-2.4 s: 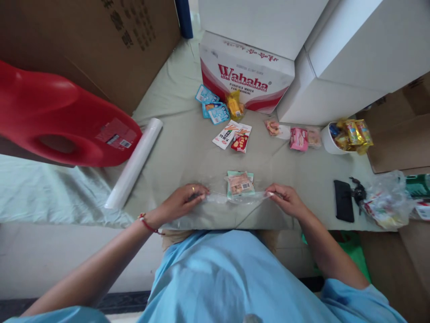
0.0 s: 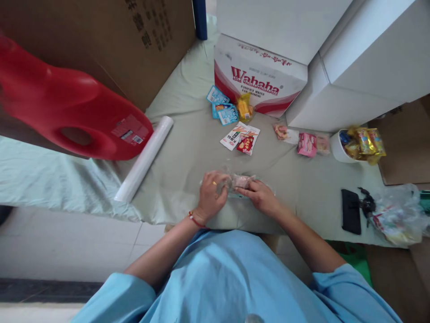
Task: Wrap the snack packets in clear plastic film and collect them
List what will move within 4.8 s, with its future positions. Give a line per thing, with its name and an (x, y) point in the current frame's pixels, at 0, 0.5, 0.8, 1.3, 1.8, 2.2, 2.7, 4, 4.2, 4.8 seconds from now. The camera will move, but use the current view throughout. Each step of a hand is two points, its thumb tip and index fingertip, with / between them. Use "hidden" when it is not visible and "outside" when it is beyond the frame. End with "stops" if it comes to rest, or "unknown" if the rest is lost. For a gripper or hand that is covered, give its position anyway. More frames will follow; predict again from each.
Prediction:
green snack packet bundle: (242, 184) (242, 186) (242, 186) (241, 187) (247, 185) (244, 183) (234, 182) (307, 166) (318, 163) (318, 163)
clear plastic film sheet: (235, 182) (233, 185) (233, 185) (242, 185) (253, 186) (250, 183) (234, 182) hidden hidden hidden
clear plastic film sheet: (292, 136) (292, 136) (292, 136) (292, 136) (292, 136) (292, 136) (292, 136) (292, 136) (292, 136) (279, 151)
left hand: (225, 185)/(231, 176) (213, 177)/(221, 184) (216, 178)/(214, 178) (232, 191)/(230, 193) (249, 196)/(252, 188) (248, 197)/(250, 191) (227, 184)/(231, 178) (203, 188)/(201, 186) (204, 192)/(204, 189) (206, 193)/(208, 192)
right hand: (246, 192)/(234, 191) (247, 192)/(234, 191) (244, 200)/(235, 193) (242, 200)/(235, 197) (266, 189)/(270, 182) (263, 183)/(261, 184) (241, 178)/(238, 179) unknown

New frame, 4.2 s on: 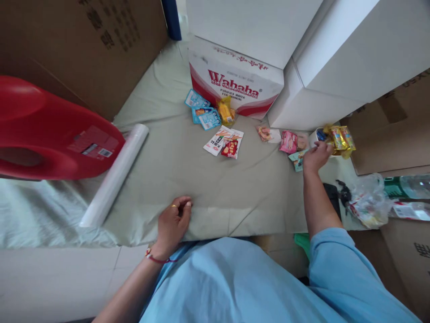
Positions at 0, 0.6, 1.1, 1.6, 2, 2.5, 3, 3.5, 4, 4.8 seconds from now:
clear plastic film sheet: (275, 135) (264, 152) (238, 201) (233, 197) (234, 194) (234, 198) (226, 198) (225, 206) (228, 197) (219, 198)
left hand: (190, 203)/(190, 200) (192, 204)/(194, 202) (238, 205)/(238, 204) (221, 192)/(219, 197) (231, 208)/(235, 208) (229, 201)/(227, 206) (216, 199)/(212, 202) (192, 191)/(186, 193) (205, 196)/(207, 196) (242, 202)/(242, 207)
right hand: (311, 150)/(310, 143) (268, 157)/(267, 158) (242, 198)/(243, 204) (254, 188)/(257, 195) (247, 189)/(239, 197) (233, 200)/(235, 202) (259, 190)/(252, 185) (262, 194)/(262, 195) (259, 194)/(260, 200) (253, 213)/(249, 217)

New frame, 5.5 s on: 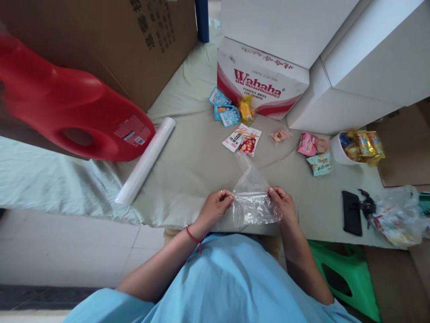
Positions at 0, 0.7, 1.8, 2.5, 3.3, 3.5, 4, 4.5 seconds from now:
clear plastic film sheet: (253, 197) (248, 191) (240, 200) (239, 203) (249, 185) (247, 184) stops
left hand: (235, 197)/(234, 201) (237, 186)/(236, 193) (236, 174)/(232, 179) (236, 181)/(234, 182) (224, 178)/(220, 182) (212, 167)/(206, 170) (221, 186)/(235, 164) (217, 193)/(222, 201)
right hand: (269, 188)/(268, 193) (266, 196)/(262, 200) (257, 191)/(256, 193) (262, 180)/(261, 184) (282, 178)/(280, 176) (291, 170)/(290, 167) (281, 166)/(280, 164) (276, 171)/(272, 163)

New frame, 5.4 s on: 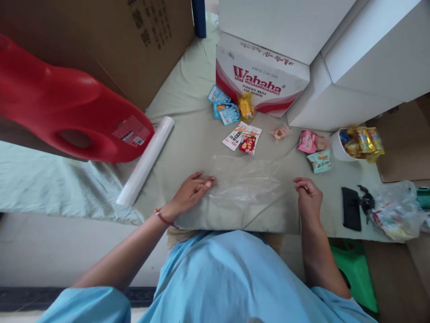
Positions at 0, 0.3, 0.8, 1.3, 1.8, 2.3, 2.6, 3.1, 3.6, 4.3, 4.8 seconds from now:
clear plastic film sheet: (245, 182) (243, 183) (247, 189) (246, 188) (246, 188) (247, 188) (244, 193) stops
red snack packet: (249, 144) (249, 144) (249, 144) (249, 144) (249, 144) (249, 144) (249, 144) (249, 144) (249, 144) (283, 139) (282, 134)
left hand: (211, 187)/(211, 196) (217, 189)/(210, 193) (214, 210)/(226, 188) (220, 202)/(212, 206) (206, 209)/(213, 213) (213, 196)/(210, 200) (235, 192)/(241, 181) (235, 191)/(233, 173) (230, 193)/(231, 175) stops
right hand: (296, 187)/(292, 189) (267, 196)/(262, 186) (287, 187)/(284, 186) (279, 174)/(280, 170) (279, 173)/(280, 171) (239, 198)/(233, 187) (217, 212)/(212, 195) (273, 191)/(276, 179) (275, 168)/(274, 162) (287, 133)/(285, 133) (292, 127)/(294, 122)

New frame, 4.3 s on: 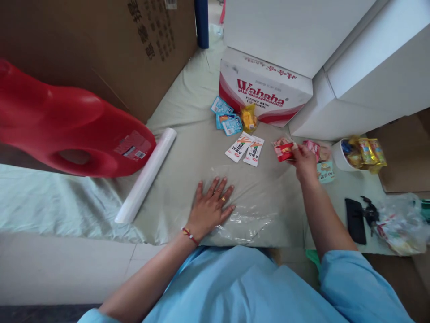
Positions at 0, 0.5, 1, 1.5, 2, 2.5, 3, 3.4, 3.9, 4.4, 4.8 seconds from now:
red snack packet: (286, 151) (284, 144) (288, 142) (258, 189) (247, 193) (256, 189) (247, 199) (240, 198) (242, 201) (249, 200) (249, 200)
small pale orange snack packet: (279, 142) (281, 142) (283, 143) (249, 201) (241, 194) (248, 188) (238, 198) hidden hidden hidden hidden
left hand: (234, 208)/(234, 187) (233, 206)/(234, 187) (233, 205)/(233, 188) (233, 206)/(233, 188) (233, 206)/(234, 187) (236, 211)/(232, 184) (235, 210)/(231, 184) (235, 210)/(232, 185) (234, 211)/(230, 185) (210, 229)/(227, 219) (217, 233)/(220, 235)
right hand: (289, 145)/(287, 144) (294, 137)/(295, 132) (285, 148)/(284, 145) (253, 201)/(257, 196) (245, 198)/(248, 178) (252, 197)/(251, 185) (249, 207)/(243, 192) (240, 205)/(238, 191) (237, 213)/(236, 189) (270, 239)/(268, 221) (277, 224)/(273, 224)

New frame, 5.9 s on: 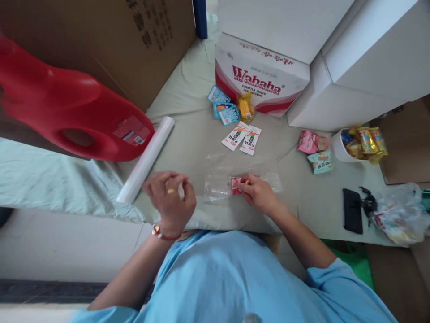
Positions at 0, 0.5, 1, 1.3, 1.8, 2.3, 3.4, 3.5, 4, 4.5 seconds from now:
clear plastic film sheet: (236, 181) (235, 179) (235, 179) (231, 180) (234, 183) (234, 186) (232, 188) (233, 188) (237, 187) (253, 183)
red snack packet: (238, 186) (245, 184) (245, 185) (244, 185) (241, 185) (238, 186) (236, 187) (237, 187) (238, 187) (248, 182)
left hand: (190, 185)/(192, 180) (237, 196)/(249, 188) (240, 196)/(249, 189) (241, 196)/(249, 190) (226, 202)/(243, 195) (210, 157)/(215, 160) (204, 207)/(209, 211) (205, 199)/(207, 201) (216, 193)/(215, 195) (243, 195)/(251, 186)
right hand: (240, 189)/(233, 186) (250, 178)/(239, 171) (242, 160)/(241, 160) (245, 178)/(247, 181) (243, 193)/(237, 192) (242, 195)/(231, 198) (243, 200)/(237, 196) (241, 199)/(233, 192) (240, 198)/(231, 194) (248, 201)/(240, 194)

